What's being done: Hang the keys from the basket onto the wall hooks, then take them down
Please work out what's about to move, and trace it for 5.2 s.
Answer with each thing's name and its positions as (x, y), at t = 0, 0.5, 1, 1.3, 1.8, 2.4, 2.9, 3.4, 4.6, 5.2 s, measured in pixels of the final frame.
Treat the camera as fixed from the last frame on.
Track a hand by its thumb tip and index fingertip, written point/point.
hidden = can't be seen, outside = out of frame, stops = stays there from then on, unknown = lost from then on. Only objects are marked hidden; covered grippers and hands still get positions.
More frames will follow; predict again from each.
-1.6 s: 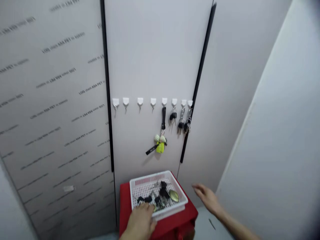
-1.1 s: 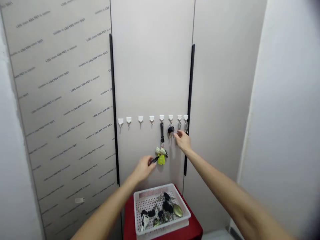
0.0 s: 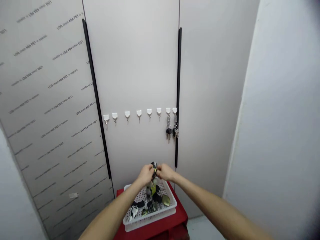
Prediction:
lanyard keychain with green charm: (151, 187) (156, 193) stops
black key on metal clasp: (169, 131) (169, 131) (173, 118) (172, 117) (170, 126) (158, 129) (133, 195) (121, 197) (126, 189) (130, 189)
key bunch on metal clasp: (175, 132) (176, 130) (180, 120) (176, 120) (173, 137) (168, 134) (139, 202) (135, 210) stops
left hand: (153, 169)/(157, 172) (162, 149)/(161, 147) (175, 120)/(175, 121) (170, 116)/(170, 116) (161, 141)/(161, 138) (140, 148)/(139, 145) (131, 191)/(133, 188) (123, 132)/(130, 146) (122, 192)/(124, 186) (128, 181)/(128, 185)
right hand: (159, 173)/(156, 176) (177, 127)/(178, 125) (184, 113)/(182, 117) (177, 114)/(175, 118) (169, 128)/(170, 127) (159, 123)/(160, 127) (136, 189)/(138, 194) (151, 128)/(148, 144) (129, 192)/(128, 187) (132, 188)/(128, 191)

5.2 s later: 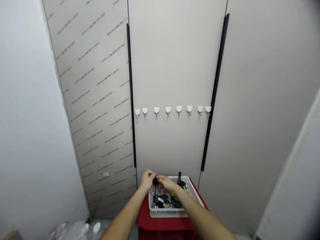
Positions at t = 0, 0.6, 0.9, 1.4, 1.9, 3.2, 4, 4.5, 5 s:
black key on metal clasp: (155, 181) (148, 148) (138, 128) (139, 131) stops
key bunch on metal clasp: (159, 201) (159, 201) (159, 201) (159, 201) (158, 200) (150, 143) (147, 129) (145, 133) (145, 133)
left hand: (155, 173)/(155, 177) (147, 142)/(149, 143) (138, 120)/(139, 123) (136, 128)/(137, 126) (151, 188)/(154, 185) (150, 135)/(149, 135) (146, 121)/(146, 120) (148, 157)/(148, 152) (161, 202)/(161, 200)
right hand: (158, 180)/(154, 181) (146, 136)/(148, 136) (138, 117)/(138, 117) (139, 125)/(138, 124) (164, 203)/(161, 200) (149, 132)/(148, 133) (146, 116)/(145, 116) (156, 164)/(153, 163) (164, 202)/(162, 199)

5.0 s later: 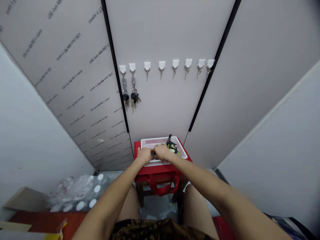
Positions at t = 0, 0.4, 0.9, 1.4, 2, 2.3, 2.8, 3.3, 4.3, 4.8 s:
lanyard keychain with green charm: (172, 147) (172, 147) (172, 147) (172, 147) (172, 147) (170, 148) (169, 148) (166, 146) (157, 140) (157, 111)
small black and silver key bunch: (153, 154) (153, 141) (149, 100) (145, 80) (148, 84) stops
left hand: (153, 157)/(153, 155) (149, 140)/(151, 137) (148, 102)/(147, 100) (143, 84)/(142, 80) (156, 139)/(157, 136) (167, 147)/(167, 145) (155, 144)/(157, 143) (159, 152)/(160, 146) (158, 136)/(156, 128) (163, 89)/(163, 92)
right hand: (155, 156)/(154, 155) (155, 138)/(154, 140) (150, 97)/(150, 98) (148, 74)/(146, 76) (171, 136)/(173, 140) (169, 139)/(171, 144) (171, 137)/(168, 137) (176, 150)/(173, 147) (159, 126)/(157, 125) (164, 75)/(166, 73)

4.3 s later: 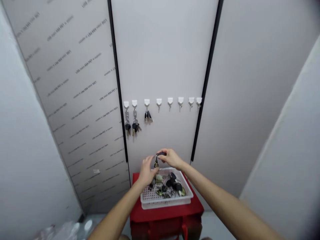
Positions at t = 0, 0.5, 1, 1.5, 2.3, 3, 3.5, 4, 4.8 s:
lanyard keychain with green charm: (157, 173) (156, 144) (161, 137) stops
metal key bunch with brass oval fob: (173, 193) (173, 193) (173, 193) (173, 193) (166, 190) (160, 182) (175, 123) (171, 119) (170, 119)
single black key on small clip: (172, 176) (172, 176) (172, 176) (172, 176) (167, 172) (170, 173) (174, 175) (174, 175) (164, 179)
left hand: (158, 168)/(155, 158) (161, 122)/(161, 123) (162, 116)/(160, 118) (158, 147)/(157, 140) (158, 182)/(157, 181) (149, 169)/(149, 167) (172, 127)/(175, 119) (170, 125)/(172, 117) (159, 190)/(162, 184)
right hand: (158, 157)/(156, 155) (161, 111)/(163, 108) (159, 105)/(158, 105) (167, 150)/(163, 148) (169, 177)/(168, 179) (161, 174)/(161, 176) (176, 112)/(175, 113) (175, 110)/(173, 109) (167, 177)/(166, 177)

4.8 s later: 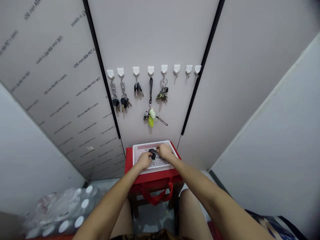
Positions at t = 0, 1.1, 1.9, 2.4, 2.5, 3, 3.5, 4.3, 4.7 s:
pair of black-headed keys: (156, 153) (156, 153) (156, 153) (156, 153) (152, 154) (153, 156) (168, 130) (187, 86) (187, 86)
single black key on small clip: (155, 152) (175, 126) (175, 87) (174, 91) stops
left hand: (150, 160)/(153, 156) (182, 122)/(182, 121) (177, 87)/(177, 83) (150, 152)/(152, 148) (148, 158)/(150, 155) (151, 160)/(152, 154) (169, 129)/(170, 127) (175, 111)/(175, 105) (159, 158)/(161, 155)
right hand: (158, 150)/(157, 150) (182, 117)/(183, 115) (182, 76)/(178, 74) (161, 149)/(157, 148) (158, 154)/(154, 153) (157, 152)/(153, 152) (168, 124)/(167, 124) (189, 96)/(187, 92) (174, 156)/(170, 155)

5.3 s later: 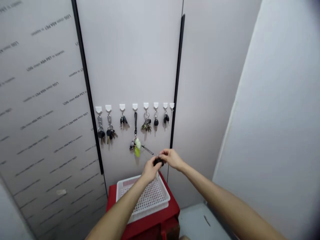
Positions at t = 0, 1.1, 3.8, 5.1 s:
pair of black-headed keys: (166, 119) (166, 119) (168, 114) (180, 110)
metal key bunch with brass oval fob: (146, 124) (146, 124) (145, 121) (155, 120)
single black key on small clip: (156, 122) (156, 122) (156, 122) (160, 114)
bunch of black-headed keys: (159, 161) (173, 117) stops
left hand: (161, 163)/(161, 158) (149, 170)/(149, 164) (149, 114)/(151, 117) (162, 112)/(162, 114)
right hand: (160, 156)/(159, 158) (164, 159)/(160, 155) (168, 111)/(170, 115) (178, 110)/(176, 114)

